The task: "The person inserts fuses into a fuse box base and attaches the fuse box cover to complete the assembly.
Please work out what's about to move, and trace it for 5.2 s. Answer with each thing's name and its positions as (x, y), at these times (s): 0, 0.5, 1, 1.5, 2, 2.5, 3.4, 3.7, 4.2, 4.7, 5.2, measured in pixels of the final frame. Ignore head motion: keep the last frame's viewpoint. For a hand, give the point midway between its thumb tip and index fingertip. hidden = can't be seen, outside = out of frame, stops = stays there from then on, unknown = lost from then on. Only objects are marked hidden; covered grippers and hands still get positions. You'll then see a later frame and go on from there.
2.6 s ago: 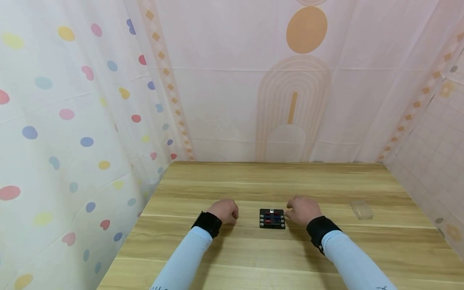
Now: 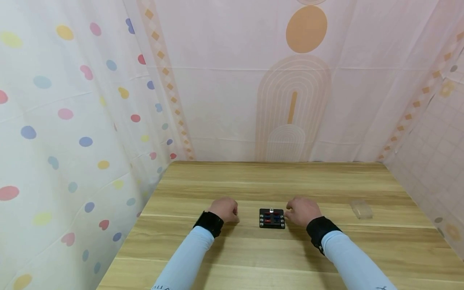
small blue blade fuse: hidden (238, 216) (238, 217) (240, 216) (245, 211) (254, 207) (270, 207) (273, 208) stops
left hand: (226, 218) (226, 217) (226, 216) (228, 216) (233, 211) (242, 207) (257, 207) stops
right hand: (275, 211) (275, 212) (275, 212) (275, 212) (274, 211) (274, 209) (269, 209) stops

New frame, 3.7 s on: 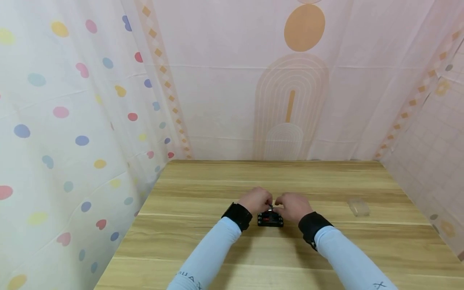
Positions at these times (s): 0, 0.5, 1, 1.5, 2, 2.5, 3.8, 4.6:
left hand: (258, 207) (259, 206) (258, 206) (258, 207) (260, 207) (261, 207) (254, 219) (254, 218)
right hand: (264, 207) (263, 208) (265, 208) (264, 207) (263, 208) (263, 208) (263, 211) (264, 217)

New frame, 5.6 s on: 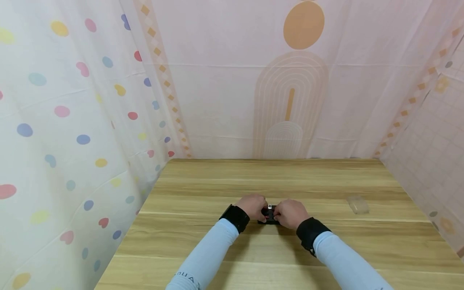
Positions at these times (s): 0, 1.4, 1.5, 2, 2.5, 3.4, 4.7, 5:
right hand: (264, 216) (265, 217) (265, 217) (265, 218) (264, 217) (273, 211) (341, 195) (342, 201)

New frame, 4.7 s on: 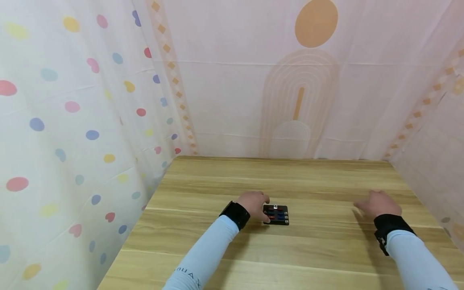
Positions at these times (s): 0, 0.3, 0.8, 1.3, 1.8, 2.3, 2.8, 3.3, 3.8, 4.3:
clear plastic fuse box cover: hidden (365, 206) (364, 205) (361, 201) (348, 196) (326, 192) (310, 193) (294, 197) (282, 204) (275, 209)
right hand: (350, 197) (350, 203) (351, 209) (346, 205) (333, 194) (311, 190) (295, 190) (280, 196) (270, 202) (264, 208)

